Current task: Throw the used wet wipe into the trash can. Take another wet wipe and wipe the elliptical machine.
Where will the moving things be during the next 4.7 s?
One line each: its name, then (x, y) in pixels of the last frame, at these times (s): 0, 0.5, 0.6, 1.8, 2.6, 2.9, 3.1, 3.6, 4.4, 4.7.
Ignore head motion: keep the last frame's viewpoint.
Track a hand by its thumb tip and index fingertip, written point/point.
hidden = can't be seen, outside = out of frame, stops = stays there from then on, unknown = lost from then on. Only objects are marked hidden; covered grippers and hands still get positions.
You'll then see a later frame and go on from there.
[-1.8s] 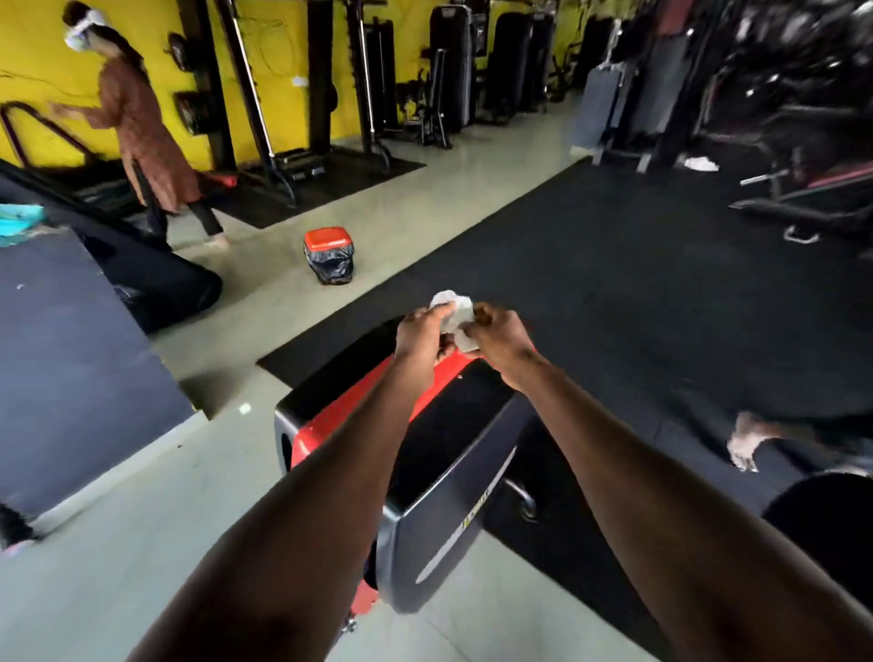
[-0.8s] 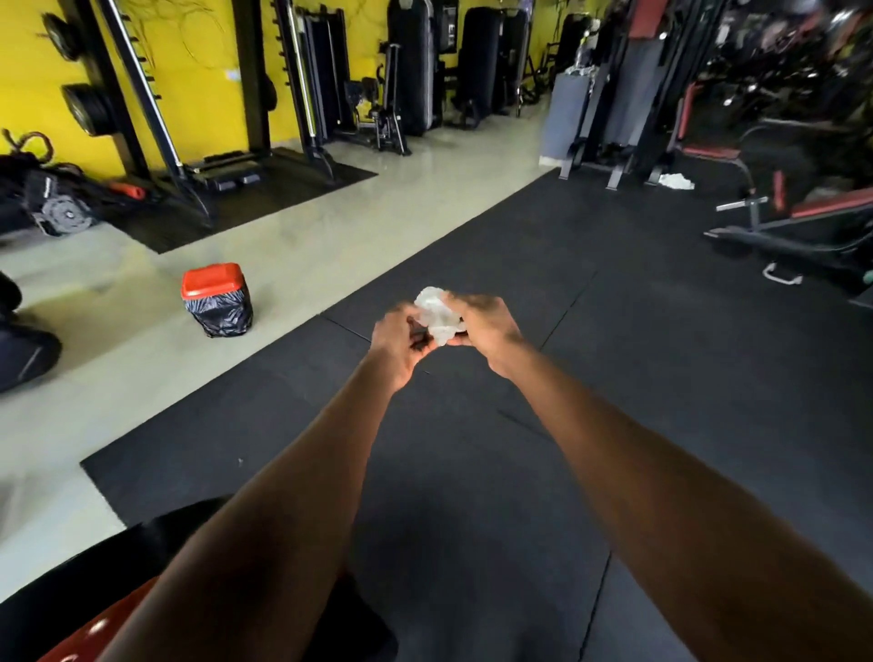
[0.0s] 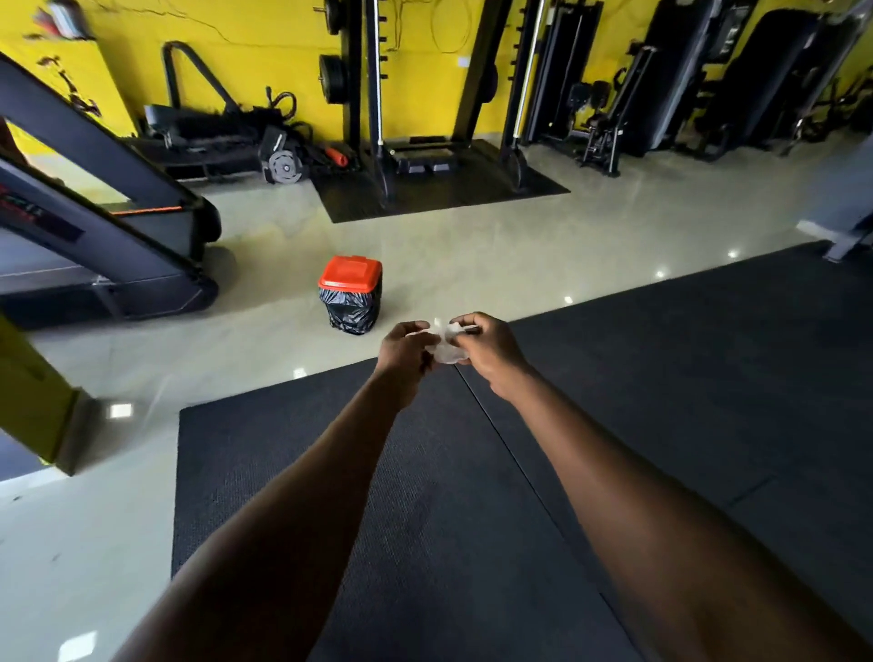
crumpled white wet wipe: (447, 341) (403, 233) (393, 222) (332, 193) (341, 233) (344, 250) (346, 258) hidden hidden hidden
left hand: (433, 337)/(427, 325) (394, 226)/(397, 220) (385, 214)/(385, 208) (321, 187)/(323, 185) (336, 230)/(336, 230) (339, 246)/(340, 247) (342, 249)/(342, 254) (339, 220)/(339, 224) (330, 159)/(332, 159) (306, 158)/(307, 158)
right hand: (445, 331)/(447, 322) (401, 230)/(406, 228) (390, 219)/(394, 218) (332, 188)/(334, 191) (345, 235)/(345, 234) (348, 249)/(350, 253) (347, 253)/(351, 257) (343, 228)/(346, 232) (339, 163)/(343, 168) (317, 164)/(321, 165)

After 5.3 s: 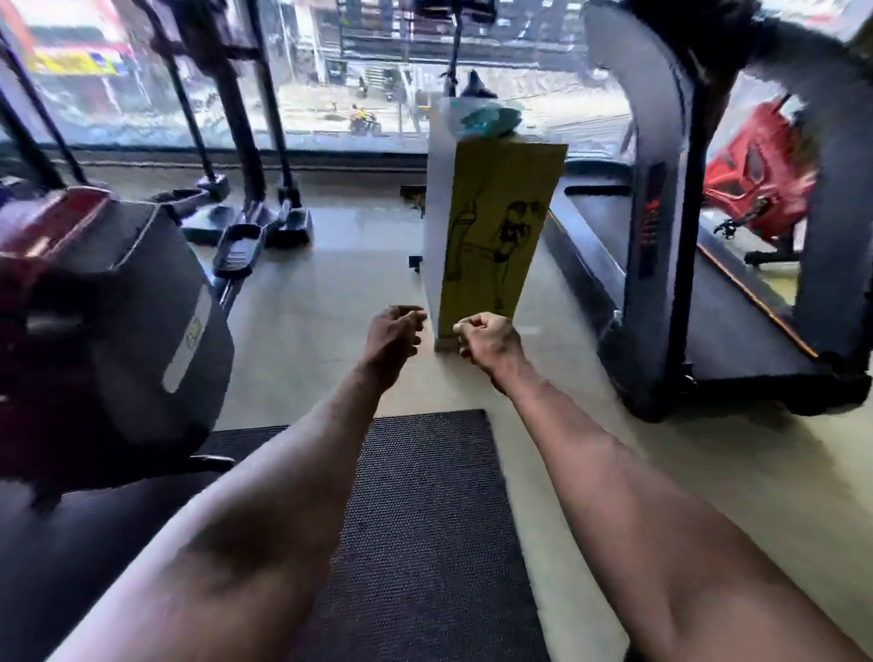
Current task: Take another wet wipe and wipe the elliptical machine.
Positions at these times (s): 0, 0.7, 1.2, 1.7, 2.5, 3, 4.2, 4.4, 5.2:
left hand: (419, 319)/(428, 316) (255, 191)/(259, 191) (415, 117)/(418, 116) (488, 105)/(489, 105) (506, 123)/(485, 106) (505, 124)/(484, 106) (494, 109)/(491, 111) (489, 101)/(490, 105) (482, 91)/(486, 83)
right hand: (456, 329)/(455, 334) (286, 200)/(286, 204) (442, 126)/(440, 127) (499, 107)/(496, 109) (500, 105)/(499, 109) (494, 116)/(497, 120) (502, 104)/(500, 109) (501, 101)/(500, 109) (494, 91)/(493, 98)

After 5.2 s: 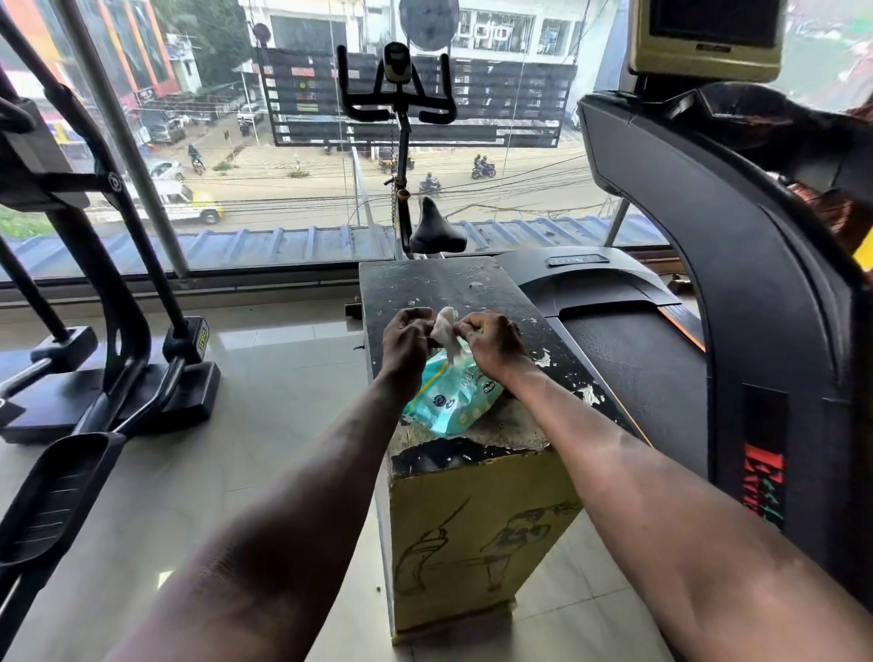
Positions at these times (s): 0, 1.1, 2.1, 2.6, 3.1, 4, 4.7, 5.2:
teal wet wipe packet: (454, 390) (432, 408) (432, 408) hidden hidden hidden hidden hidden
fresh white wet wipe: (446, 332) (418, 382) hidden hidden hidden hidden hidden hidden
left hand: (430, 331)/(436, 319) (424, 367)/(420, 367) unknown
right hand: (454, 327)/(454, 335) (419, 336)/(430, 373) unknown

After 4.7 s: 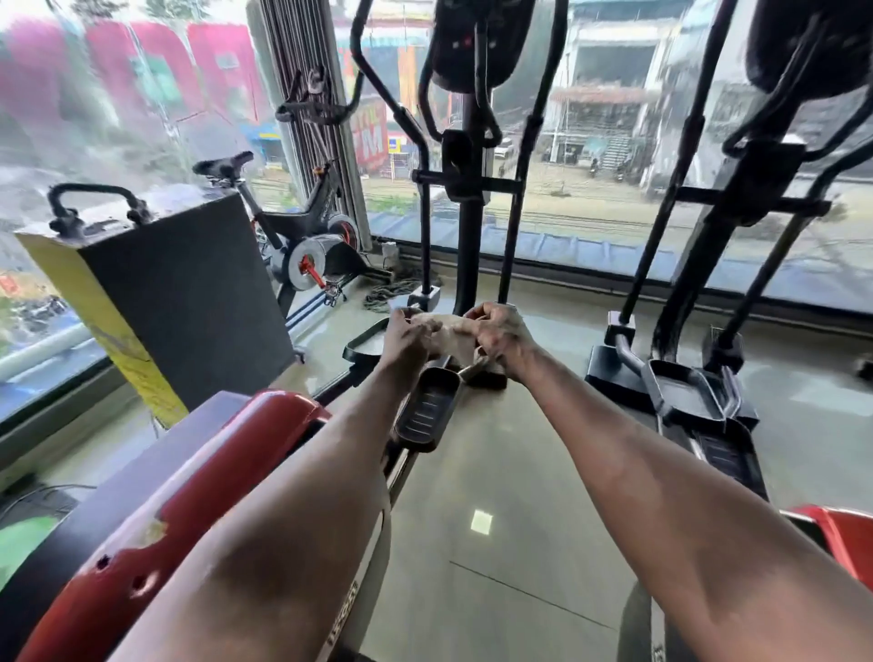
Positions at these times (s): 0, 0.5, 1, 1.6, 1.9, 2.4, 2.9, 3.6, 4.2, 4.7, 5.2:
fresh white wet wipe: (449, 333) (355, 327) (190, 423) outside outside outside (158, 210) (300, 76) (357, 6) outside outside
left hand: (432, 328)/(420, 317) (335, 319)/(336, 315) (146, 400)/(152, 410) outside outside outside (160, 208)/(156, 200) (299, 73)/(298, 66) (347, 12)/(351, 1) outside outside
right hand: (449, 322)/(456, 322) (365, 317)/(361, 318) (182, 422)/(185, 416) outside outside outside (161, 204)/(162, 204) (298, 68)/(298, 66) (356, 6)/(358, 0) outside outside

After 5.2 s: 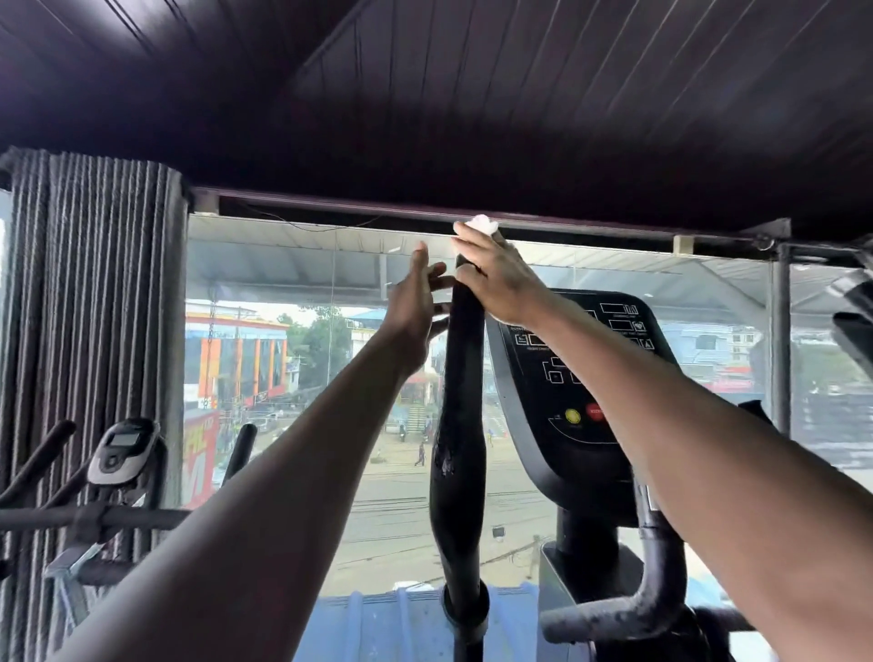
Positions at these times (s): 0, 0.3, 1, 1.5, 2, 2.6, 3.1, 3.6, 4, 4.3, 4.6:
fresh white wet wipe: (480, 225) hidden hidden hidden (455, 319) (450, 356) (450, 413) (433, 381) (488, 391) (494, 400) (473, 478)
left hand: (422, 248)/(449, 270) (423, 238)/(470, 266) (414, 250)/(459, 276) (386, 263)/(442, 291) (378, 283)/(437, 307) (381, 303)/(448, 323) (378, 316)/(447, 338) (381, 334)/(451, 358) (440, 362)/(473, 381) (452, 374)/(487, 395) (443, 391)/(473, 425)
right hand: (454, 269)/(451, 247) (459, 276)/(480, 243) (486, 258)/(476, 221) (436, 319)/(436, 332) (449, 303)/(445, 303) (441, 367)/(435, 371) (445, 403)/(434, 405) (440, 394)/(425, 400) (488, 414)/(472, 394) (491, 410)/(482, 381) (480, 470)/(468, 432)

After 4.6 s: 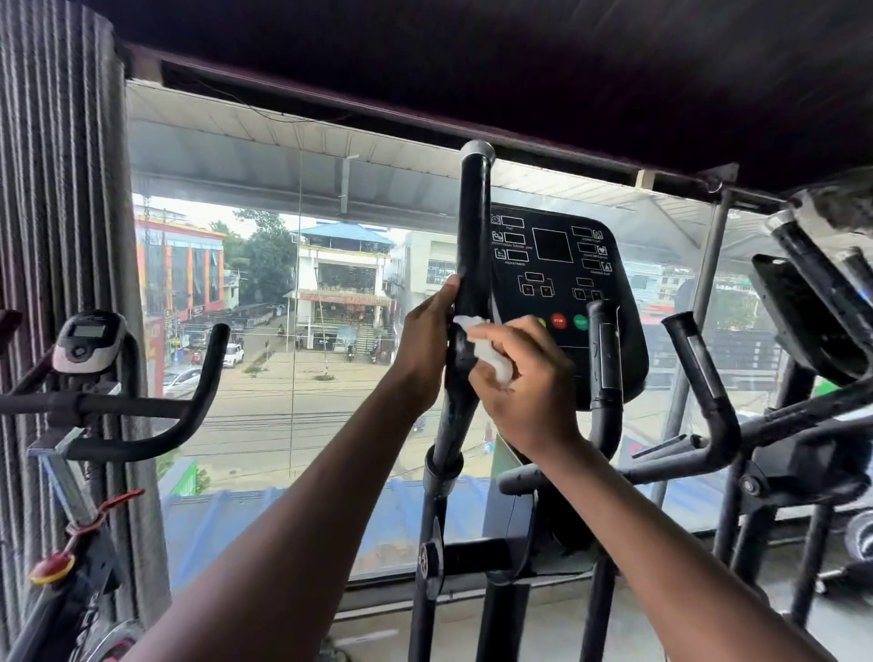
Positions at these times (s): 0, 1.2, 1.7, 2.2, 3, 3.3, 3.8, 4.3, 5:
fresh white wet wipe: (486, 348) (493, 339) (458, 395) (441, 428) (444, 400) (438, 447) (439, 448) (435, 466) (448, 458)
left hand: (459, 280)/(484, 309) (450, 357)/(464, 370) (439, 393)/(444, 396) (419, 417)/(429, 420) (430, 395)/(442, 391) (431, 435)/(438, 419) (429, 449)/(438, 422) (444, 473)/(438, 464) (429, 437)/(447, 438)
right hand: (492, 342)/(483, 312) (489, 368)/(492, 339) (462, 405)/(448, 397) (455, 433)/(444, 415) (463, 420)/(471, 389) (470, 426)/(460, 403) (473, 435)/(465, 410) (437, 478)/(445, 475) (443, 452)/(460, 455)

